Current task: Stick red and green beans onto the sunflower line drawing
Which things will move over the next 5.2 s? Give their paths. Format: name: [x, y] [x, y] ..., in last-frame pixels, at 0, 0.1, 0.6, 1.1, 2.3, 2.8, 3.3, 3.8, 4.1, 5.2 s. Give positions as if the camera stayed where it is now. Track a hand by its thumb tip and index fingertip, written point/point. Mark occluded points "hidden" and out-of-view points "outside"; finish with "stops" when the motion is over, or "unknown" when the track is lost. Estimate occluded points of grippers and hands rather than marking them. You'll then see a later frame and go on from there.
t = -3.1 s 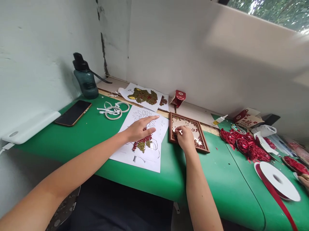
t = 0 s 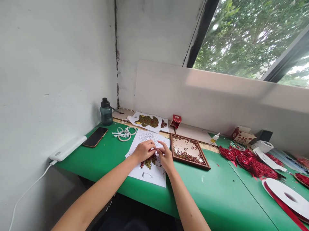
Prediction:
small red bean: [156, 150] [157, 149] [156, 148] [157, 149] [155, 152] [157, 150] [157, 150] [155, 152] [155, 153] [155, 156]
left hand: [155, 149]/[156, 150] [155, 149]/[156, 150] [153, 146]/[152, 150] [155, 151]/[154, 151] [155, 151]/[155, 151] [155, 148]/[154, 151] [154, 152]/[155, 152] [154, 153]/[155, 154] [155, 153]/[154, 154] [152, 154]/[155, 156]
right hand: [158, 149]/[157, 142] [157, 149]/[156, 143] [158, 149]/[156, 149] [159, 151]/[156, 150] [156, 151]/[155, 153] [159, 150]/[157, 150] [157, 150]/[157, 148] [155, 152]/[155, 149] [156, 153]/[155, 149] [157, 157]/[156, 151]

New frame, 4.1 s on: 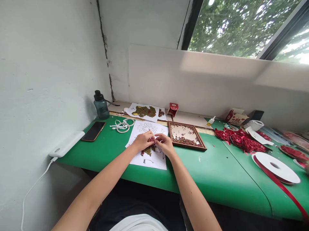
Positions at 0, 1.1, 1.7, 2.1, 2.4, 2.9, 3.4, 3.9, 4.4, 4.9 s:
small red bean: hidden hidden hidden hidden [177, 138] [157, 140] [155, 142] [154, 143] stops
right hand: [155, 141]/[154, 137] [157, 144]/[155, 139] [167, 134]/[166, 132] [183, 137]/[181, 135] [179, 138]/[178, 139] [159, 139]/[157, 141] [155, 143]/[154, 144] [155, 144]/[153, 145] stops

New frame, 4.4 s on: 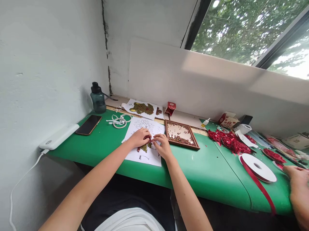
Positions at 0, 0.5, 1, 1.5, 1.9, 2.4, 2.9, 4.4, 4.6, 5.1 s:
small red bean: hidden hidden hidden hidden hidden hidden [180, 135] [154, 133] stops
right hand: [153, 141]/[151, 142] [152, 143]/[149, 144] [167, 135]/[164, 133] [176, 137]/[175, 136] [173, 137]/[172, 138] [175, 135]/[173, 136] [179, 134]/[177, 134] [155, 132]/[153, 134] [155, 133]/[154, 136] [154, 134]/[153, 137]

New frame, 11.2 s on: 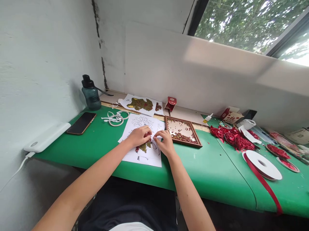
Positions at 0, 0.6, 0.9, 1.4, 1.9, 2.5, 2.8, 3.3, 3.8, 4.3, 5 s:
left hand: [149, 135]/[150, 136] [149, 137]/[150, 138] [149, 137]/[150, 138] [148, 136]/[150, 138] [148, 137]/[150, 138] [149, 137]/[150, 138] [149, 137]/[150, 138] [151, 138]/[151, 137] [152, 141]/[151, 137] [153, 143]/[153, 137] [154, 144]/[152, 137]
right hand: [154, 137]/[154, 138] [151, 140]/[152, 141] [151, 140]/[151, 141] [153, 139]/[151, 142] [153, 139]/[152, 142] [153, 140]/[152, 143] [153, 139]/[152, 143] [152, 139]/[151, 143] [165, 132]/[161, 132] [171, 136]/[172, 125] [172, 135]/[173, 126]

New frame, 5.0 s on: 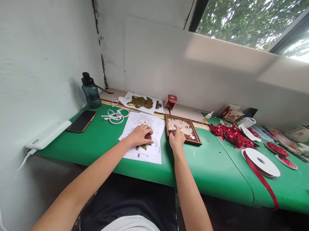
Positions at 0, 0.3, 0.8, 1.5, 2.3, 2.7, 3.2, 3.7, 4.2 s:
left hand: [154, 142]/[152, 135] [153, 141]/[153, 135] [152, 138]/[152, 134] [152, 139]/[152, 133] [150, 136]/[151, 134] [149, 135]/[150, 133] [148, 134]/[149, 133] [147, 133]/[149, 133] [151, 139]/[150, 135]
right hand: [172, 133]/[173, 124] [172, 132]/[174, 123] [176, 128]/[180, 122] [175, 128]/[184, 122] [179, 130]/[185, 123] [178, 130]/[190, 123] [179, 130]/[190, 123] [176, 133]/[179, 126] [174, 131]/[174, 126]

